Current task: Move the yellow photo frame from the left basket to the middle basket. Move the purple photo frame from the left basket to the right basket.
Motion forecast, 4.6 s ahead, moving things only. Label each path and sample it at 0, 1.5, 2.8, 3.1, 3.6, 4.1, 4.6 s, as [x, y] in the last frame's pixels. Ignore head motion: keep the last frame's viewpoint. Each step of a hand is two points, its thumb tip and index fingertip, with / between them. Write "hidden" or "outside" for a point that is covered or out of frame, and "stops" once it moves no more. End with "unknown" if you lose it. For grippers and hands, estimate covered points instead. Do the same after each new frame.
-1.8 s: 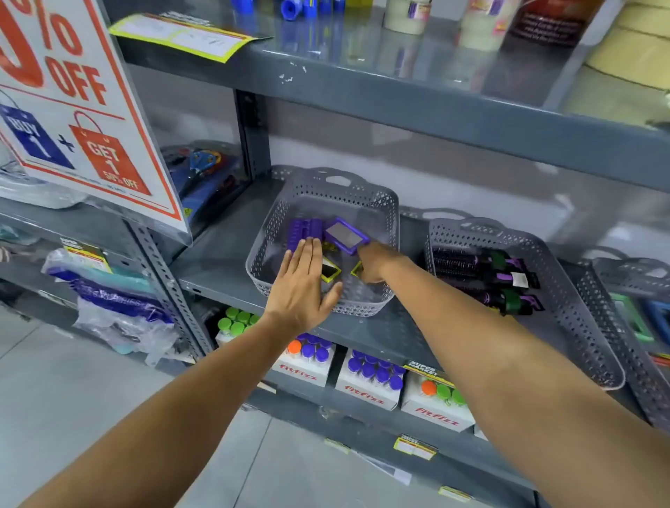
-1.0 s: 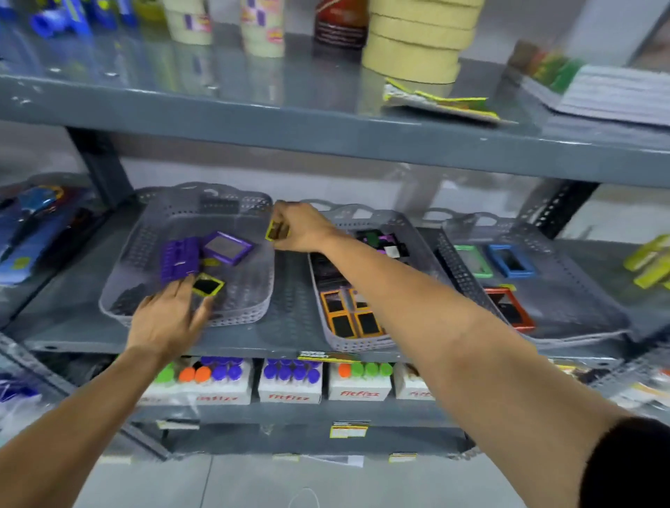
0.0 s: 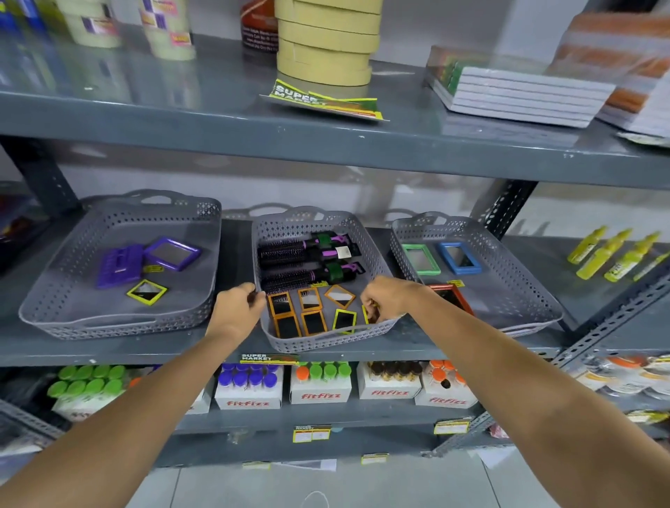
small yellow photo frame: [147, 292] [142, 293] [360, 263] [360, 282] [358, 291] [364, 291] [364, 291]
left hand: [260, 295]/[255, 307] [86, 302]/[86, 326] [281, 280]/[259, 267] [275, 280]/[259, 272] [274, 278]/[257, 271] [181, 273]/[166, 270] [131, 300]/[122, 310]
right hand: [383, 319]/[379, 314] [159, 298]/[130, 284] [363, 277]/[358, 254] [371, 294]/[367, 278] [371, 301]/[366, 286] [268, 242]/[281, 232] [159, 271]/[171, 247]

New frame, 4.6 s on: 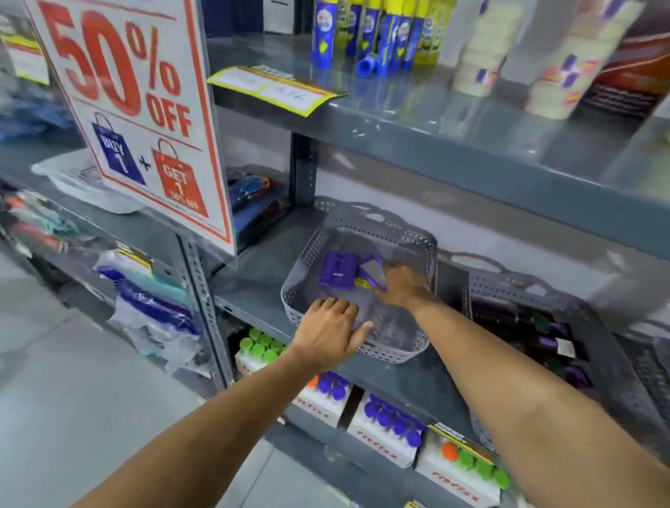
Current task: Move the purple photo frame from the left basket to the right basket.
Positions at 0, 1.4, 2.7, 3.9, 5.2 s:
purple photo frame: [374, 272] outside outside hidden hidden
purple photo frame: [338, 269] [338, 269] [338, 269] [336, 270] outside
left hand: [369, 322]/[349, 322] outside outside [364, 333]/[342, 324] outside/[660, 442]
right hand: [372, 291]/[384, 270] outside outside [332, 286]/[344, 270] outside

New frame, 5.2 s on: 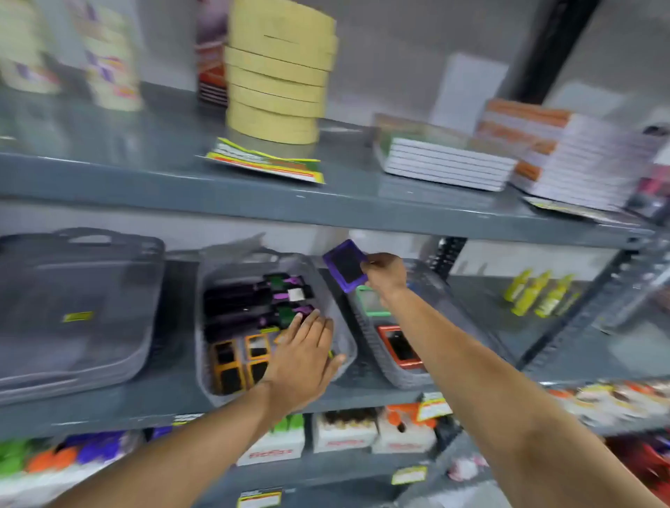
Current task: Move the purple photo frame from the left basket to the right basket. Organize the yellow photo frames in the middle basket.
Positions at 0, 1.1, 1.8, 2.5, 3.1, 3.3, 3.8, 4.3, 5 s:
purple photo frame: [347, 264] [440, 339] stops
left hand: [340, 355]/[324, 332] [407, 384]/[395, 358] [412, 375]/[401, 346] [346, 347]/[332, 318] [207, 337]/[188, 316] [202, 343]/[193, 322] [195, 344]/[192, 318] [197, 336]/[198, 304] [203, 334]/[199, 307]
right hand: [362, 267]/[360, 265] [425, 340]/[446, 342] [426, 349]/[447, 330] [368, 306]/[378, 294] [295, 342]/[294, 345] [290, 346]/[291, 345] [273, 337]/[280, 331] [285, 371]/[289, 365] [310, 373]/[311, 352]

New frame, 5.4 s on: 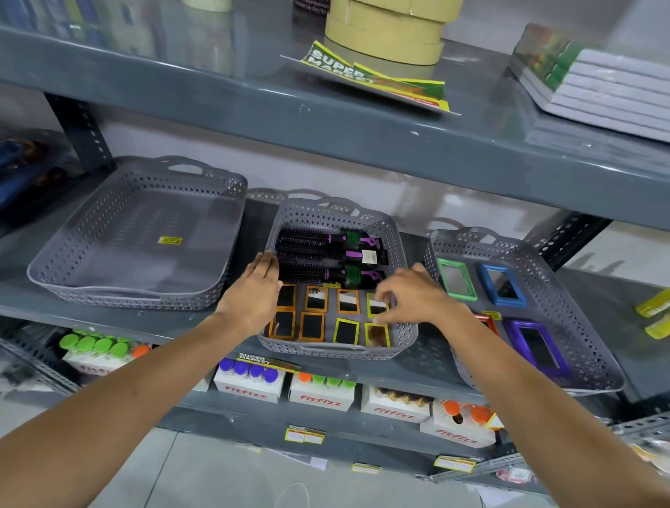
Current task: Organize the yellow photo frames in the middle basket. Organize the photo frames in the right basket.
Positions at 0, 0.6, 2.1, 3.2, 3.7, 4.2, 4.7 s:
left hand: [277, 281]/[277, 252] [278, 279]/[278, 251] [279, 280]/[276, 253] [258, 270]/[257, 257] [394, 275]/[386, 251] [470, 329]/[452, 299] [454, 318]/[445, 288]
right hand: [369, 324]/[375, 302] [371, 316]/[372, 306] [341, 305]/[346, 297] [402, 303]/[408, 278] [510, 286]/[504, 273] [596, 346]/[583, 331] [598, 350]/[580, 334]

